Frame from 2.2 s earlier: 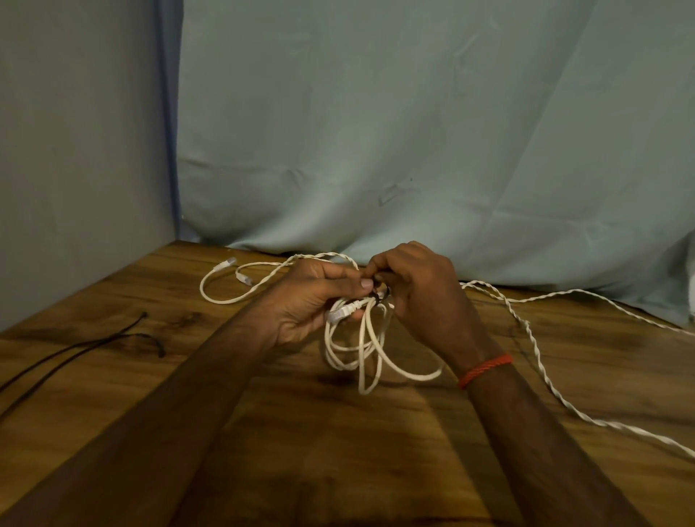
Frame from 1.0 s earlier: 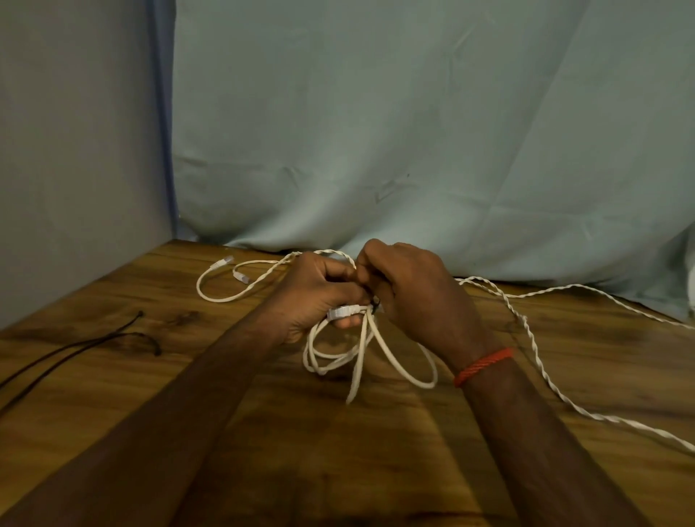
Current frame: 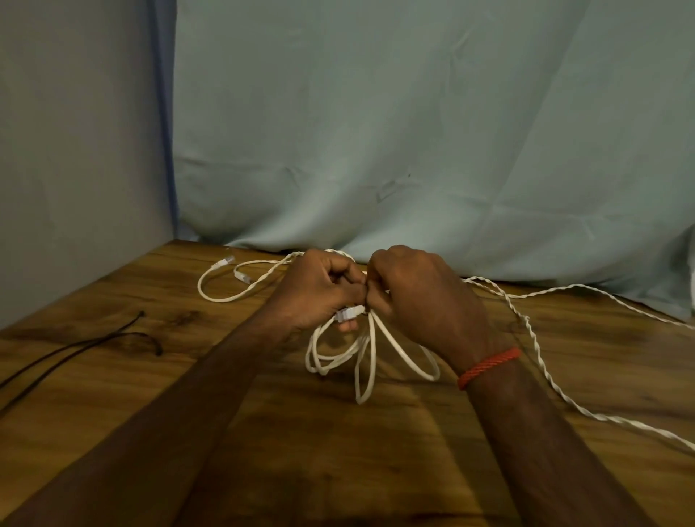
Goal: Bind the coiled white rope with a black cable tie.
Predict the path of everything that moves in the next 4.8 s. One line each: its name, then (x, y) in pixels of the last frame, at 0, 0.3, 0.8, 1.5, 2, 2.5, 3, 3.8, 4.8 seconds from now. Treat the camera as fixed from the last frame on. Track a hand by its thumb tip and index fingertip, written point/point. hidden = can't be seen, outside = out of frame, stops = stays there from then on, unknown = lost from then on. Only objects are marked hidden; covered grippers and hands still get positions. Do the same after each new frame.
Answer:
smooth white coiled cable: (364, 348) (358, 346) (358, 349) (348, 336) (359, 327) (364, 321) (358, 308) (349, 324) (376, 302)
black cable tie: hidden hidden hidden (355, 289) (362, 282) (366, 279) (361, 274) hidden hidden
left hand: (358, 295)/(360, 296) (359, 291)/(369, 287) (359, 294)/(358, 298) (351, 278)/(357, 293) (356, 273)/(365, 287) (345, 259)/(354, 276) (350, 260)/(359, 277) (348, 251)/(353, 267) (360, 247)/(373, 274)
right hand: (365, 277)/(375, 276) (367, 284)/(375, 283) (366, 292)/(373, 286) (365, 287)/(369, 283) (372, 284)/(375, 283) (379, 288)/(384, 287) (377, 272)/(379, 276) (355, 262)/(351, 256) (386, 245)/(390, 249)

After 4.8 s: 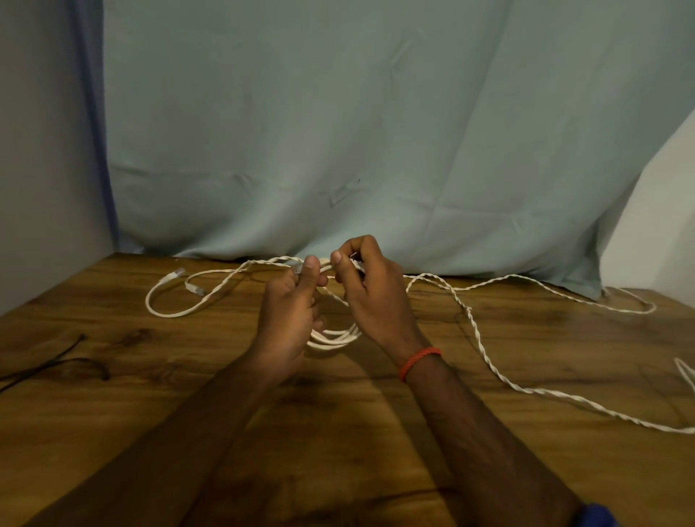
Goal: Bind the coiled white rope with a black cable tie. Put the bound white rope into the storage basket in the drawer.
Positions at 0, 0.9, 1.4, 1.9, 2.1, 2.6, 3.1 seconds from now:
smooth white coiled cable: (331, 306) (645, 385) outside outside outside outside outside
black cable tie: hidden (672, 298) outside outside outside hidden hidden
left hand: (312, 255)/(327, 280) (605, 287)/(626, 316) outside outside outside outside outside
right hand: (337, 252)/(341, 255) (671, 311)/(660, 298) outside outside outside outside outside

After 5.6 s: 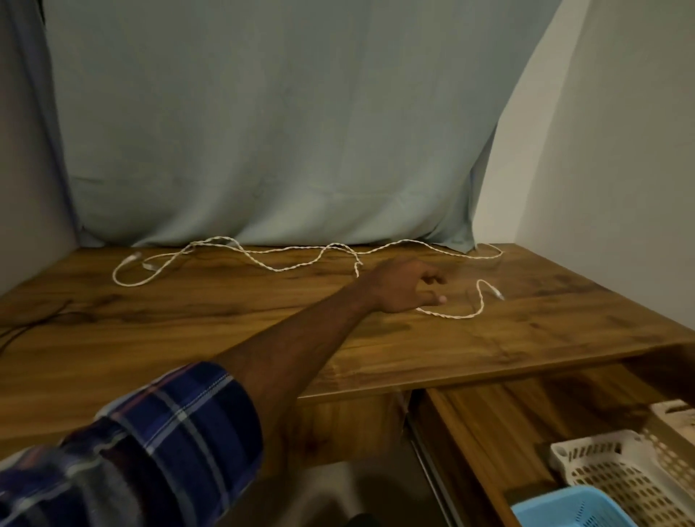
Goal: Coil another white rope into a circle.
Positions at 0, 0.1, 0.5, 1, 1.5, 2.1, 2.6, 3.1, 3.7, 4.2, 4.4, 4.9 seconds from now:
twisted white cable: (315, 248) (315, 248) (315, 248) (315, 248) (315, 248) (315, 248) (302, 244) (313, 250) (315, 269) (326, 268) (319, 262) (312, 264)
left hand: (443, 298)/(441, 283) (431, 289)/(429, 266) (374, 267)/(372, 240) (267, 265)/(263, 247) (189, 269)/(178, 258) (171, 282)/(159, 263) (146, 240)/(153, 243) (178, 230)/(184, 227) (192, 207)/(208, 232) (184, 212)/(217, 201) (148, 206)/(180, 196) (195, 214)/(209, 205)

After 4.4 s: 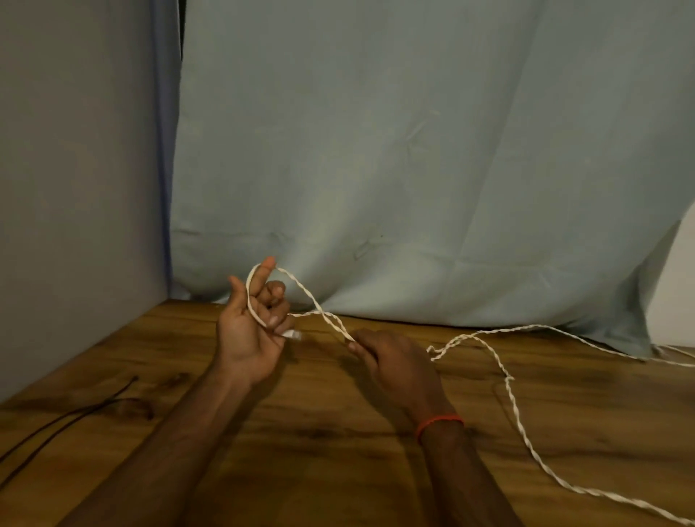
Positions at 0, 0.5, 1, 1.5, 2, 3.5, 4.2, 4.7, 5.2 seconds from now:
twisted white cable: (432, 353) (420, 355) (433, 368) (361, 290) (334, 320) (359, 286) (327, 307) (285, 316) (332, 317)
left hand: (240, 273)/(279, 260) (295, 288)/(311, 274) (328, 319)/(319, 348) (301, 290)/(283, 324) (281, 284)/(276, 317) (302, 299)/(288, 322) (292, 287)/(296, 311) (262, 270)/(274, 281) (343, 310)/(344, 342)
right hand: (350, 342)/(351, 342) (333, 365)/(320, 350) (320, 355)/(331, 352) (394, 320)/(388, 298) (358, 356)/(351, 342) (399, 335)/(406, 329) (376, 340)/(394, 353) (316, 379)/(317, 371) (334, 343)/(358, 336)

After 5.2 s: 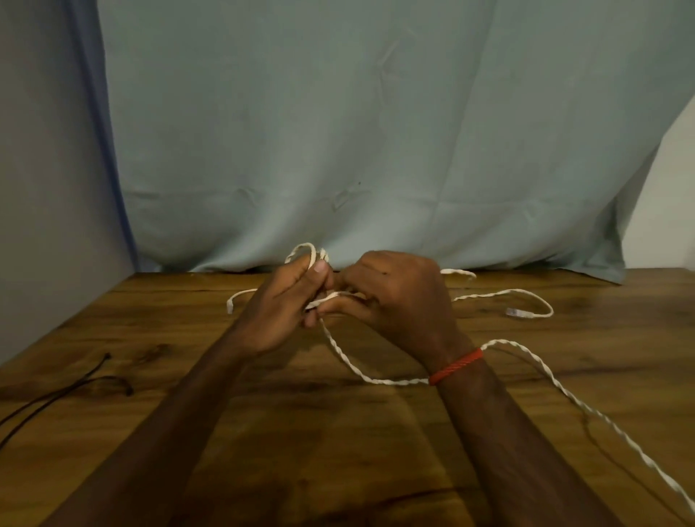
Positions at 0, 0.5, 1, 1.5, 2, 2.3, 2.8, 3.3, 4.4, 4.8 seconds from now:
twisted white cable: (315, 272) (320, 276) (293, 247) (275, 253) (324, 274) (335, 283) (275, 253) (293, 256) (319, 274) (308, 271)
left hand: (325, 257)/(329, 292) (300, 255)/(304, 271) (268, 231)/(276, 238) (259, 223)/(293, 226) (347, 274)/(348, 296) (326, 255)/(318, 282) (233, 224)/(250, 240) (337, 268)/(324, 264) (307, 241)/(316, 280) (288, 230)/(294, 263)
right hand: (319, 293)/(344, 285) (424, 242)/(409, 212) (433, 263)/(419, 238) (351, 293)/(346, 291) (345, 267)/(361, 262) (420, 237)/(418, 223) (388, 290)/(364, 273) (330, 330)/(330, 330) (369, 250)/(379, 233) (378, 248)/(387, 223)

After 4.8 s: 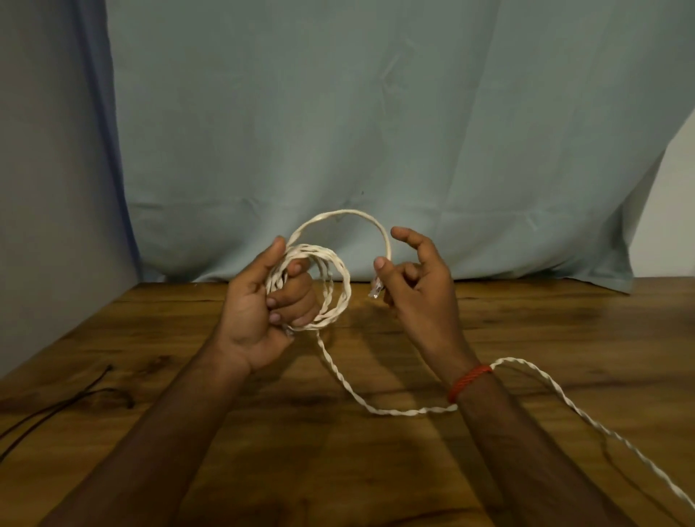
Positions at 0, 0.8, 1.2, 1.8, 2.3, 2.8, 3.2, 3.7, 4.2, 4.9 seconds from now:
twisted white cable: (311, 283) (291, 275) (303, 275) (320, 273) (339, 312) (326, 324) (325, 321) (328, 327) (333, 331) (323, 342)
left hand: (291, 241)/(296, 275) (255, 246)/(271, 261) (259, 240)/(295, 259) (295, 244)/(326, 264) (291, 244)/(336, 295) (271, 246)/(317, 302) (271, 243)/(316, 281) (282, 246)/(327, 285) (290, 255)/(349, 287) (276, 251)/(341, 295)
right hand: (382, 259)/(391, 233) (324, 316)/(322, 306) (318, 311)/(320, 304) (314, 313)/(341, 306) (342, 281)/(339, 259) (324, 295)/(326, 302) (324, 289)/(318, 305) (332, 293)/(322, 307) (343, 285)/(333, 289) (339, 288)/(340, 309)

